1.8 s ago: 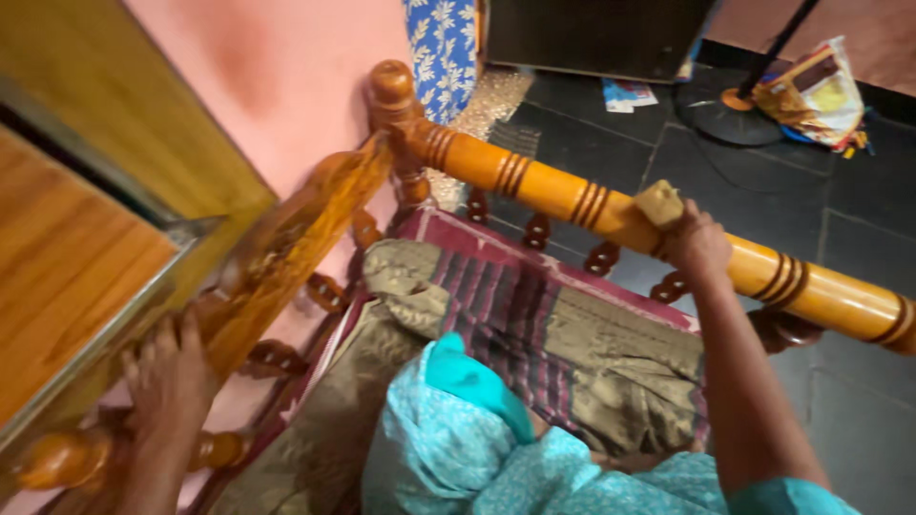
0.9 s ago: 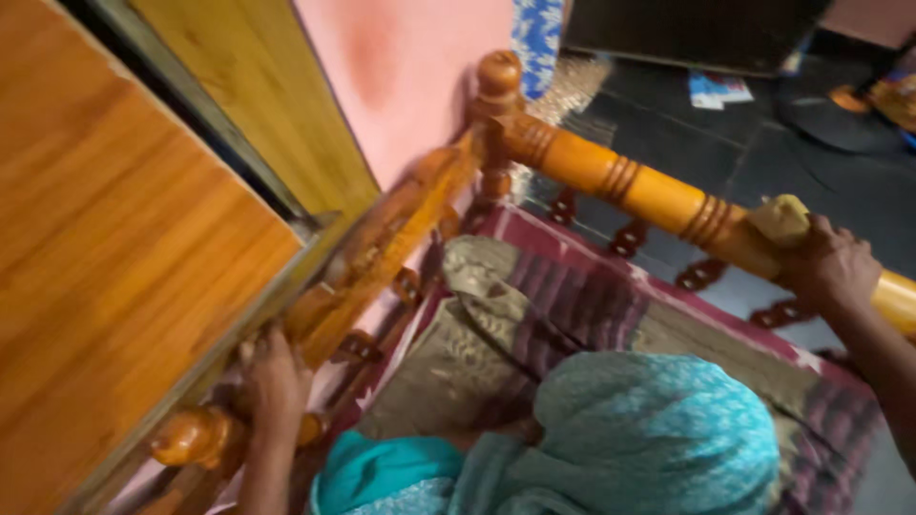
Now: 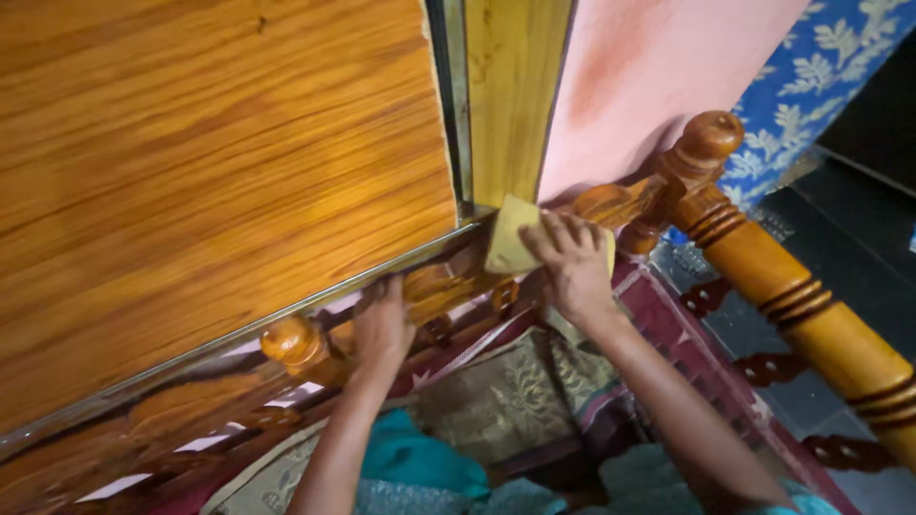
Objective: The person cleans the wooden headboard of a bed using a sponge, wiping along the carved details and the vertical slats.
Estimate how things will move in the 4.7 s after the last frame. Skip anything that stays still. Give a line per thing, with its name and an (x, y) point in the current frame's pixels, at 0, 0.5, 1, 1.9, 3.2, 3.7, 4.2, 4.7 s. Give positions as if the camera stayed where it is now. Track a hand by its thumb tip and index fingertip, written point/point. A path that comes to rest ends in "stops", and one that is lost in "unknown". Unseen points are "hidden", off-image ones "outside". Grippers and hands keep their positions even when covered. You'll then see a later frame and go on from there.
yellow sponge: (537, 240) (548, 238) (598, 216) (624, 200) (627, 180) (627, 195) stops
olive and maroon patterned bedsheet: (537, 393) (537, 393) (537, 393) (537, 393) (537, 393) (558, 378) (546, 388) (551, 382)
left hand: (400, 313)/(398, 274) (403, 288)/(400, 269) (406, 294)/(403, 275) (408, 281)/(404, 281) (407, 281)/(401, 277) (605, 373)/(614, 332) (599, 333)/(597, 334) (664, 350)/(674, 329)
right hand: (551, 275)/(528, 230) (550, 260)/(535, 228) (593, 231)/(578, 198) (595, 216)/(592, 204) (631, 197)/(640, 181) (644, 202)/(639, 178) (628, 215)/(630, 187) (630, 215)/(632, 187)

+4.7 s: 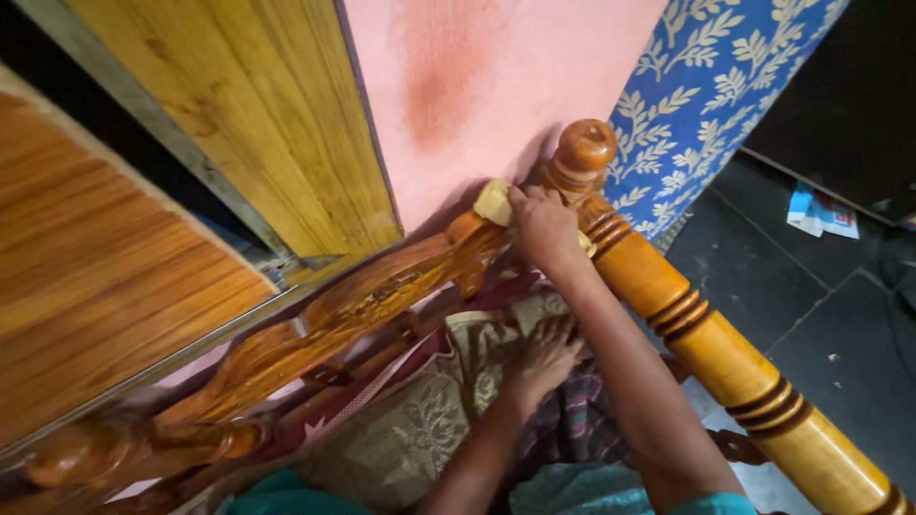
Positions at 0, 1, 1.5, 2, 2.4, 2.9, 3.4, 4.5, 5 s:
yellow sponge: (507, 209) (442, 230) (539, 190) (528, 216) (508, 209) (483, 243) (472, 245) (475, 243) (558, 200)
left hand: (573, 350)/(581, 327) (358, 334)/(341, 306) (358, 306)/(326, 300) (353, 301)/(322, 294) (349, 299)/(319, 290) stops
right hand: (514, 226)/(512, 195) (454, 228)/(460, 219) (530, 201)/(547, 175) (526, 217)/(533, 206) (507, 218)/(496, 179) (487, 260)/(456, 229) (468, 266)/(442, 232) (468, 253)/(447, 218) (538, 220)/(547, 184)

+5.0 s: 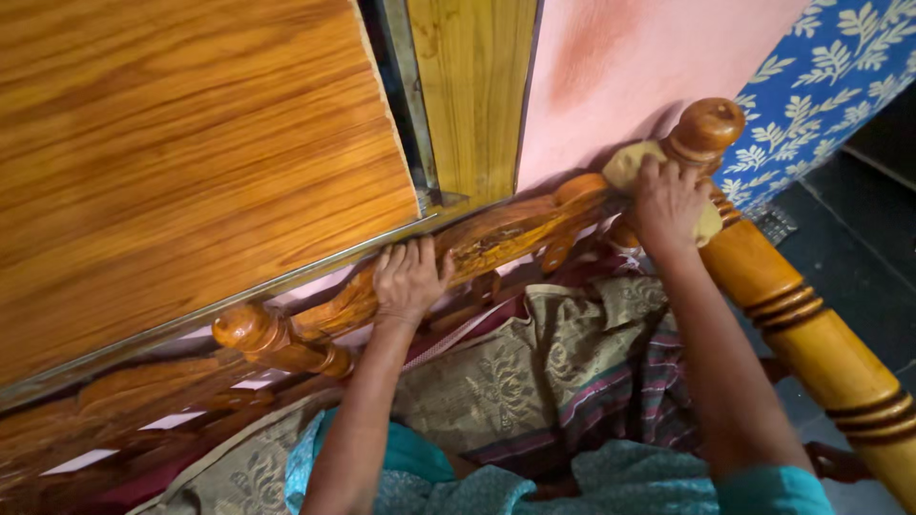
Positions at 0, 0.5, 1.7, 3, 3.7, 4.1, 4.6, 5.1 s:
yellow sponge: (658, 186) (673, 169) (749, 134) (745, 217) (778, 228) (773, 239) (680, 226) (643, 182)
right hand: (634, 204)/(650, 168) (653, 174)/(652, 143) (738, 139)/(726, 118) (718, 243)/(716, 205) (738, 218)/(733, 205) (721, 235)/(732, 221) (680, 236)/(684, 198) (637, 184)/(641, 172)

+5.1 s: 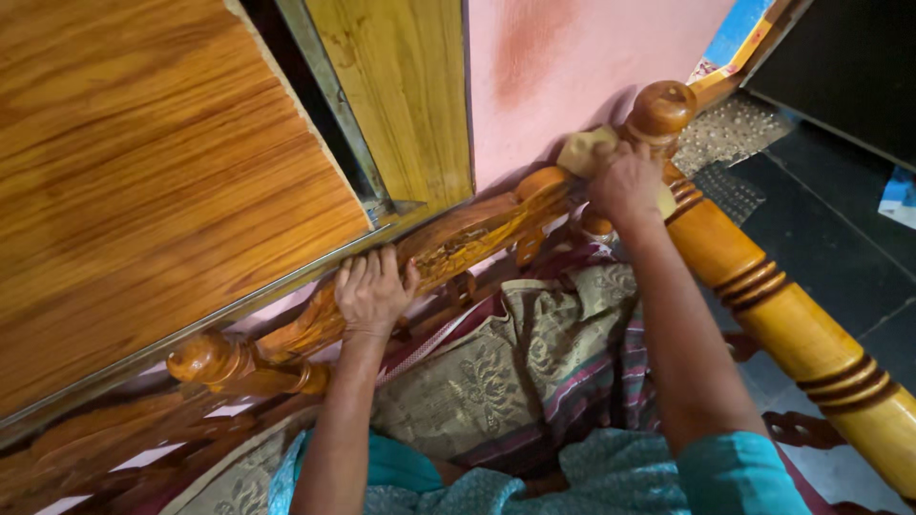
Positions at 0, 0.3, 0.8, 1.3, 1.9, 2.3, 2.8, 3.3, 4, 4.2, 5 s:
yellow sponge: (608, 166) (604, 167) (582, 243) (611, 227) (511, 286) (614, 228) (562, 257) (481, 295) (601, 226) (577, 228) (559, 212)
right hand: (603, 168)/(605, 155) (616, 186)/(617, 170) (570, 236)/(592, 225) (605, 221)/(618, 203) (515, 284)/(520, 248) (607, 227)/(624, 200) (557, 251)/(572, 235) (483, 288)/(494, 260) (611, 220)/(610, 201) (588, 222)/(595, 201) (559, 203)/(578, 157)

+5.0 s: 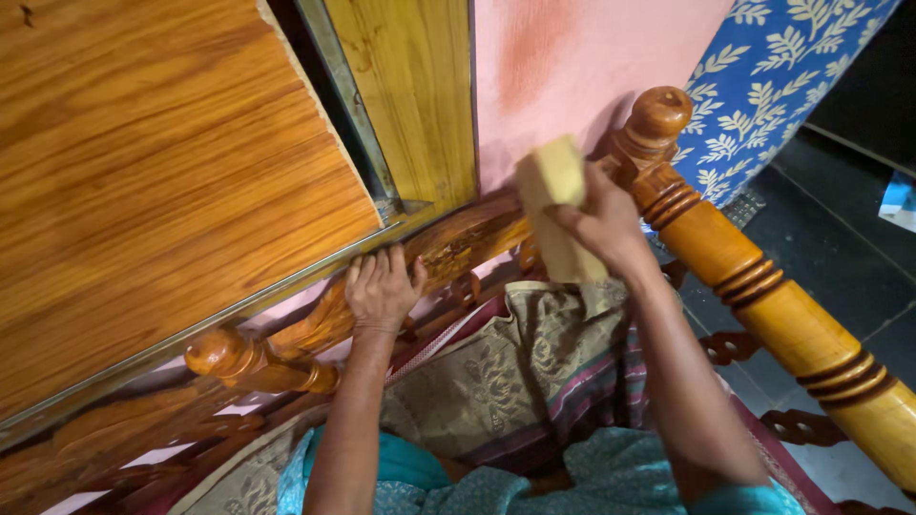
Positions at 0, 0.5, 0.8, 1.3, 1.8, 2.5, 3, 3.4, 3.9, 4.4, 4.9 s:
yellow sponge: (560, 209) (518, 205) (510, 198) (520, 213) (530, 222) (536, 213) (591, 164) (602, 163) (599, 194) (562, 276) (538, 277)
right hand: (560, 200)/(577, 156) (511, 216)/(525, 180) (512, 197)/(517, 179) (510, 206)/(517, 193) (523, 211)/(531, 200) (526, 214)/(530, 186) (588, 193)/(589, 158) (610, 162)/(611, 142) (581, 197)/(594, 160) (559, 263)/(557, 263) (536, 261)/(539, 258)

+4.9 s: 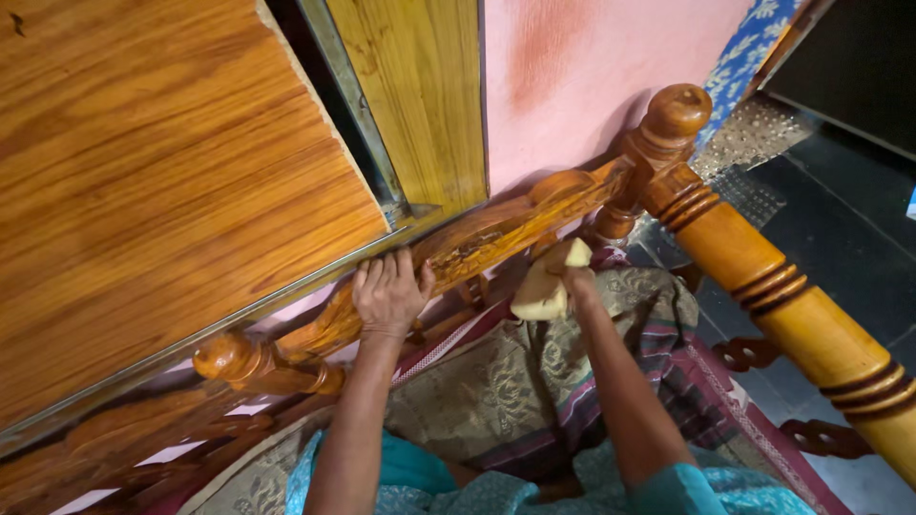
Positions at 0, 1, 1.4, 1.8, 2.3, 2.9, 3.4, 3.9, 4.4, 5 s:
yellow sponge: (551, 280) (577, 217) (574, 202) (577, 198) stops
olive and maroon patterned bedsheet: (532, 375) (532, 375) (532, 375) (534, 371) (539, 377) (541, 376) (539, 378) (535, 373) (541, 369) (553, 369)
left hand: (421, 256)/(401, 251) (546, 256)/(553, 200) (521, 242)/(533, 171) (531, 236)/(530, 171) stops
right hand: (548, 264)/(552, 261) (546, 235)/(535, 198) (569, 249)/(565, 207) (609, 336)/(578, 314) (640, 280)/(648, 262) (611, 280)/(642, 258) (627, 283)/(645, 273) (635, 284)/(645, 273) (619, 267)/(625, 269) (641, 230)/(659, 198)

